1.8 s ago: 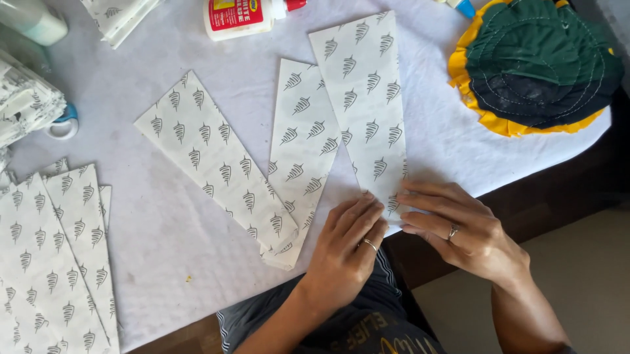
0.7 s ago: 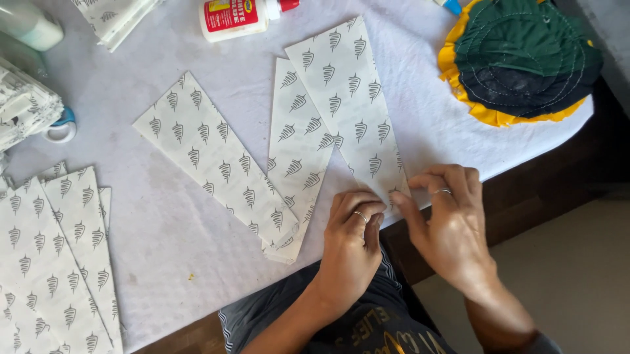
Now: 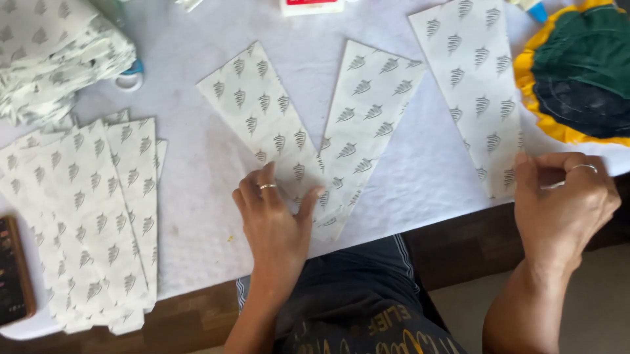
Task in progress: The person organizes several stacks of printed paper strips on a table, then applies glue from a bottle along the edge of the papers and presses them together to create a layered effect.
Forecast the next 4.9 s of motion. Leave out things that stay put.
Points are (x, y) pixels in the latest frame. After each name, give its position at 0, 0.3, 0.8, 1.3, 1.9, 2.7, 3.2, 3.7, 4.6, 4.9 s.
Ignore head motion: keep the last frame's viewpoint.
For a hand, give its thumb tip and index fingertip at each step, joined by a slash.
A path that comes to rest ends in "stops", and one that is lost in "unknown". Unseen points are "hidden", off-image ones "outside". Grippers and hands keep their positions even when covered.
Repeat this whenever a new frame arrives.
leaf-printed paper strip: (362, 123) (362, 123) (308, 117) (382, 122) (389, 116) (391, 115) (429, 100) (425, 109) stops
leaf-printed paper strip: (264, 123) (266, 122) (259, 115) (274, 124) (274, 124) (274, 124) (271, 119) (272, 126) (314, 134) (335, 127)
left hand: (323, 190)/(269, 164) (313, 196)/(263, 157) (305, 194)/(276, 159) (406, 228)/(403, 224) (413, 221)/(409, 223) (403, 215)/(414, 211) (353, 218)/(342, 203) (330, 220)/(317, 207) (368, 237)/(368, 230) (376, 239)/(372, 236)
right hand: (524, 160)/(538, 166) (395, 180)/(414, 162) (339, 153)/(346, 137) (422, 154)/(430, 150) (430, 222)/(428, 216) (424, 203)/(444, 202) (466, 177)/(476, 179) (348, 201)/(353, 191) (381, 237)/(384, 223) (397, 229)/(389, 224)

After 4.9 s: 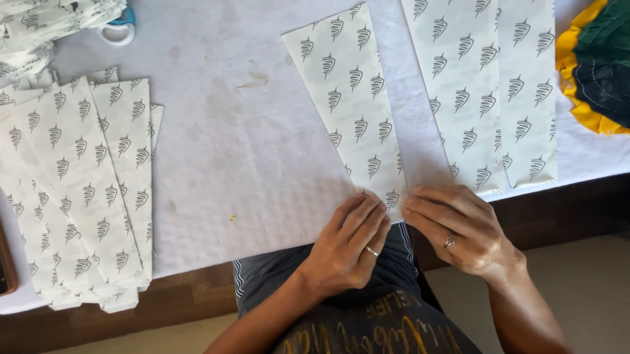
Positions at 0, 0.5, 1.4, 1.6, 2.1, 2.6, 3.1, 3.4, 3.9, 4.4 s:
leaf-printed paper strip: (352, 103) (352, 107) (387, 87) (412, 95) (419, 94) (414, 97) stops
leaf-printed paper strip: hidden hidden hidden hidden hidden (298, 122) (352, 107) (341, 111) stops
bunch of printed paper strips: hidden hidden hidden hidden (82, 174) (237, 133) (212, 137) (205, 143) stops
left hand: (390, 227)/(385, 224) (380, 211)/(378, 215) (338, 217)/(341, 210) (156, 206)/(124, 203) (131, 217)/(91, 227) (256, 191)/(226, 171) (211, 188)/(199, 182) (366, 240)/(357, 237) (386, 223)/(384, 221) (380, 218)/(376, 218)
right hand: (413, 218)/(403, 212) (400, 207)/(408, 204) (423, 181)/(440, 179) (439, 177)/(460, 179) (458, 167)/(471, 165) (326, 194)/(330, 174) (389, 161)/(393, 160) (418, 171)/(417, 176) (407, 223)/(408, 208) (394, 217)/(396, 214)

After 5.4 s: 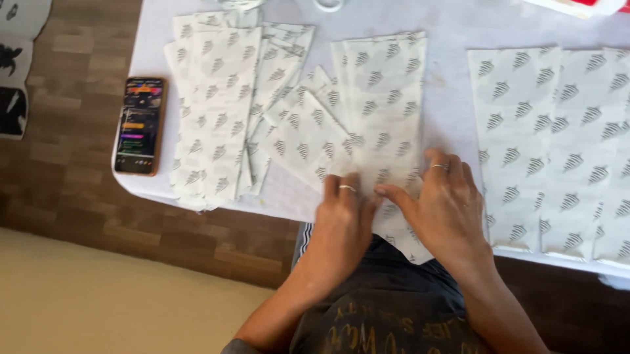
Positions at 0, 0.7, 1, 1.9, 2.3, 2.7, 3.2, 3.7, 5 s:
bunch of printed paper strips: (384, 133) (364, 147) (340, 154) (372, 152) (393, 140) (357, 134) (343, 136) (327, 128) (322, 135)
few leaf-printed paper strips: hidden hidden hidden hidden (452, 119) (462, 140) (463, 134) (464, 127) (409, 150)
left hand: (374, 200)/(357, 175) (351, 198)/(322, 190) (347, 185)/(310, 157) (324, 182)/(299, 148) (370, 166)/(358, 131) (346, 158)/(334, 133) (322, 152)/(308, 125) (464, 234)/(454, 224) (314, 150)/(267, 142)
right hand: (383, 193)/(431, 154) (390, 199)/(403, 167) (362, 205)/(386, 157) (415, 165)/(420, 156) (441, 163)/(440, 163) (495, 147)/(494, 153) (501, 147)/(504, 153) (494, 143)/(497, 151) (336, 175)/(366, 128)

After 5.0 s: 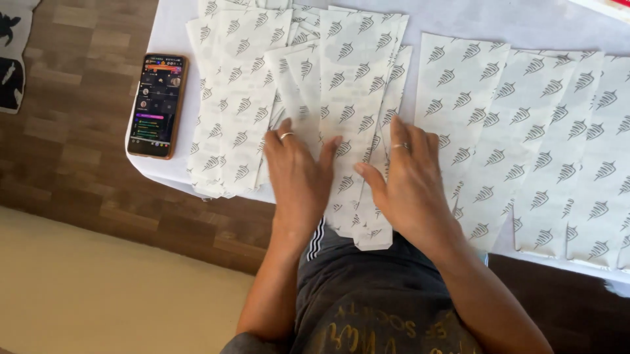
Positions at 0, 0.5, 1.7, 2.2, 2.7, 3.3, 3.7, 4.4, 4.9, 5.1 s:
bunch of printed paper strips: (352, 123) (345, 114) (302, 140) (219, 127) (308, 121) (301, 123) (292, 119) (181, 116) (254, 118) (267, 113)
leaf-printed paper strip: hidden hidden (357, 95) (353, 110) (395, 126) stops
leaf-printed paper strip: hidden hidden hidden hidden hidden (339, 111) (327, 123) (325, 110) (327, 119) (302, 137)
left hand: (340, 139)/(291, 128) (333, 129)/(327, 134) (290, 129)/(275, 158) (212, 123)/(208, 136) (298, 127)/(291, 138) (300, 129)/(297, 136) (283, 124)/(281, 129) (179, 119)/(181, 107) (240, 117)/(244, 100) (251, 116)/(255, 99)
right hand: (361, 166)/(397, 118) (345, 139)/(374, 118) (354, 122)/(363, 136) (366, 134)/(371, 145) (358, 141)/(358, 149) (349, 148)/(354, 133) (349, 147)/(360, 141) (364, 127)/(391, 91) (364, 131)/(375, 124) (322, 119)/(318, 111)

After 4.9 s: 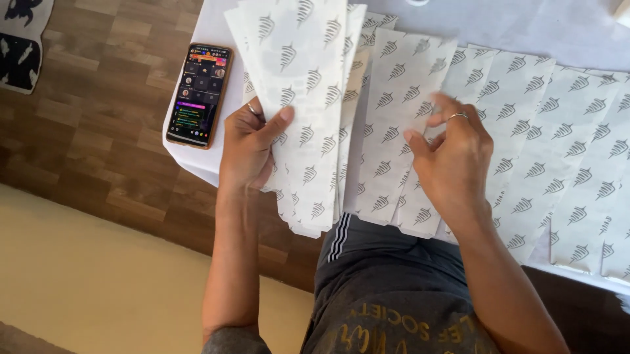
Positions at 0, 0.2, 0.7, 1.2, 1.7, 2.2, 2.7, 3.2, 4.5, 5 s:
bunch of printed paper strips: (305, 113) (320, 109) (293, 99) (291, 90) (293, 86) (296, 86) (286, 71) (286, 94) stops
leaf-printed paper strip: hidden (366, 109) (361, 114) (362, 110) (369, 98) (403, 91) (362, 106) (353, 106) (360, 105) (363, 103)
left hand: (291, 111)/(293, 96) (304, 111)/(306, 95) (279, 84)/(241, 52) (326, 151)/(286, 89) (329, 153)/(280, 86) (337, 156)/(283, 81) (301, 134)/(274, 91) (345, 210)/(347, 205) (327, 191)/(323, 193) (341, 206)/(350, 207)
right hand: (407, 134)/(420, 128) (371, 119)/(365, 112) (379, 119)/(392, 95) (383, 118)/(397, 81) (394, 103)/(402, 77) (437, 93)/(438, 70) (394, 100)/(394, 82) (409, 147)/(411, 153) (337, 193)/(345, 204) (379, 206)/(382, 199)

